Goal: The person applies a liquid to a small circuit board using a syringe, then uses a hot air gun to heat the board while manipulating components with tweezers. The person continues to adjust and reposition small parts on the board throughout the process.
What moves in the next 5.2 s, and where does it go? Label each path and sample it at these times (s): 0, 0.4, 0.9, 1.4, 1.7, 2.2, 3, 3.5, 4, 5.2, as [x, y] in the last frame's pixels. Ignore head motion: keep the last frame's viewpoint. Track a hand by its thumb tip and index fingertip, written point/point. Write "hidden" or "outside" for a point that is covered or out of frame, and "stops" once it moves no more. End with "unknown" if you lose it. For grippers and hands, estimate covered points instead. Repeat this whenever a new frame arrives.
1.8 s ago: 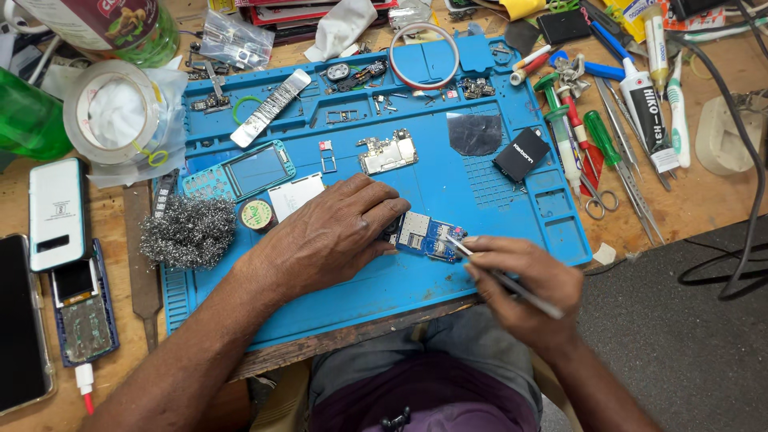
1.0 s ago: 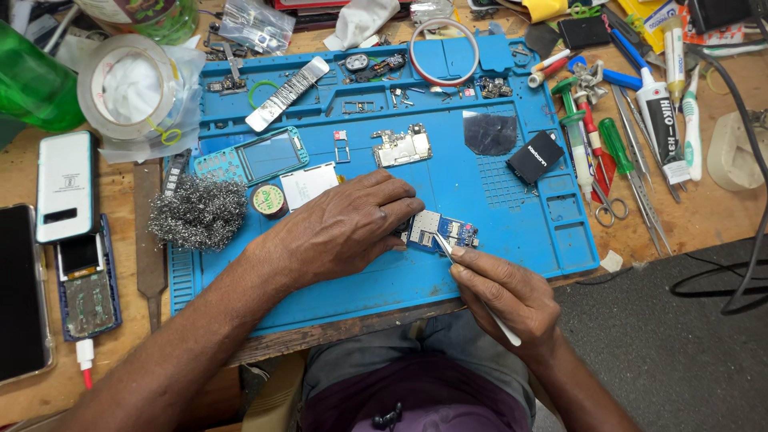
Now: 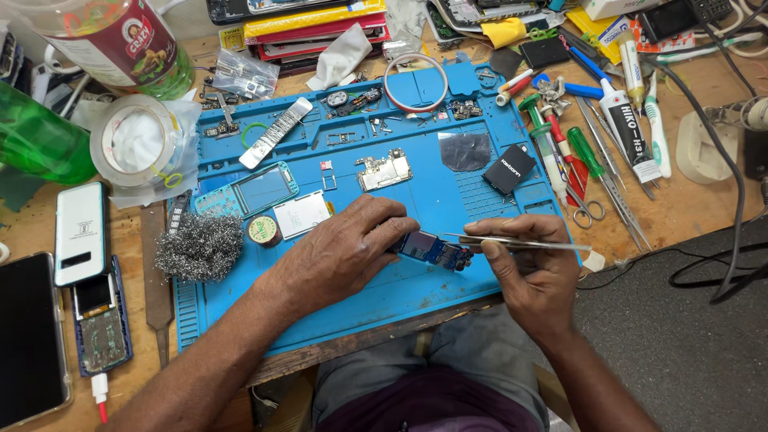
small blue phone circuit board: [426, 248] [428, 237] [419, 236] [408, 236] [409, 236] [407, 236] [377, 244] [363, 228] [369, 225] [345, 230]
perforated silver tweezers: [516, 242] [533, 248] [540, 243] [498, 273] [485, 275] [478, 270] [474, 220] stops
dull steel tweezers: [628, 214] [628, 214] [628, 214] [628, 214] [628, 214] [628, 214] [628, 214] [630, 198] [635, 185] [604, 184]
left hand: [395, 267]/[413, 226] [396, 258]/[406, 223] [401, 245]/[397, 232] [398, 247]/[397, 236] [399, 247]/[399, 236] [402, 247]/[401, 232] [427, 232]/[429, 207] [363, 270]/[354, 202] [356, 272]/[343, 212] [323, 262]/[314, 216]
right hand: [488, 245]/[507, 226] [501, 241]/[530, 215] [515, 242]/[511, 229] [469, 274]/[473, 260] [456, 274]/[459, 261] [454, 268]/[455, 256] [567, 202]/[567, 173] [645, 233]/[643, 200] [643, 201]/[640, 180] [641, 163]/[636, 149]

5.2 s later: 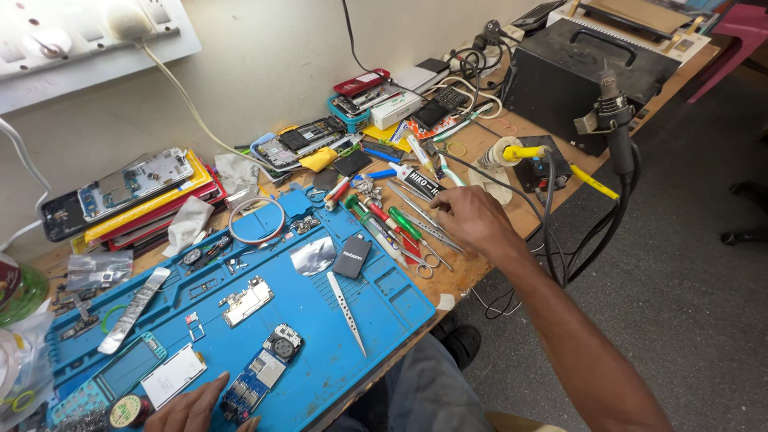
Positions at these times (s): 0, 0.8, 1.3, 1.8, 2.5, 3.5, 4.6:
small blue phone circuit board: [263, 372] [266, 376] [267, 378] [267, 388] [264, 382] [266, 378] [281, 374]
long fine-tipped silver tweezers: [415, 205] [381, 335] [363, 384] [361, 408] [349, 418] [359, 401] [371, 397]
left hand: [250, 416]/[226, 373] [257, 415]/[241, 381] [255, 416]/[244, 388] [259, 423]/[240, 384] [256, 419]/[243, 389] [262, 415]/[245, 387] [277, 357]/[279, 329]
right hand: [445, 216]/[440, 208] [371, 351]/[371, 330] [323, 389]/[318, 375] [323, 408]/[315, 393] [312, 420]/[305, 404] [324, 402]/[318, 382] [334, 391]/[329, 375]

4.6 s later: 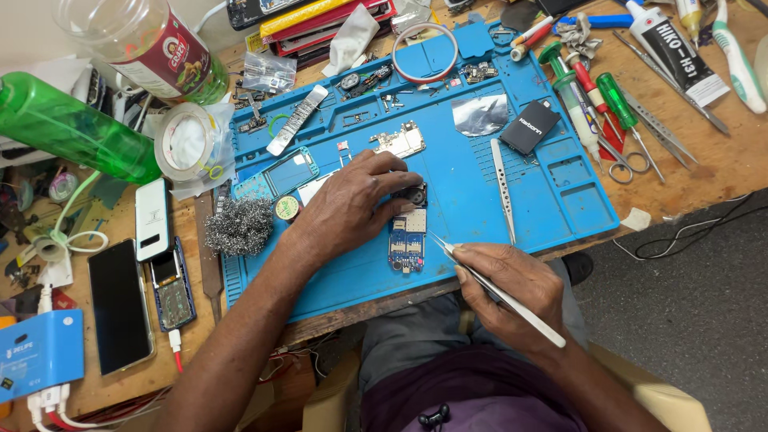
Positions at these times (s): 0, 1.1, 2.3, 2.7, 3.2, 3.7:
small blue phone circuit board: [409, 228] [407, 228] [405, 221] [429, 206] stops
long fine-tipped silver tweezers: [499, 292] [489, 291] [541, 255] [558, 226] [544, 233] [544, 232]
left hand: [410, 211]/[418, 182] [408, 209]/[416, 182] [393, 202]/[393, 174] [398, 216]/[401, 195] [406, 219]/[404, 209] [409, 220]/[407, 213]
right hand: [460, 268]/[462, 251] [452, 270]/[451, 251] [495, 239]/[488, 223] [502, 216]/[499, 199] [501, 217]/[490, 214] [498, 218]/[487, 216]

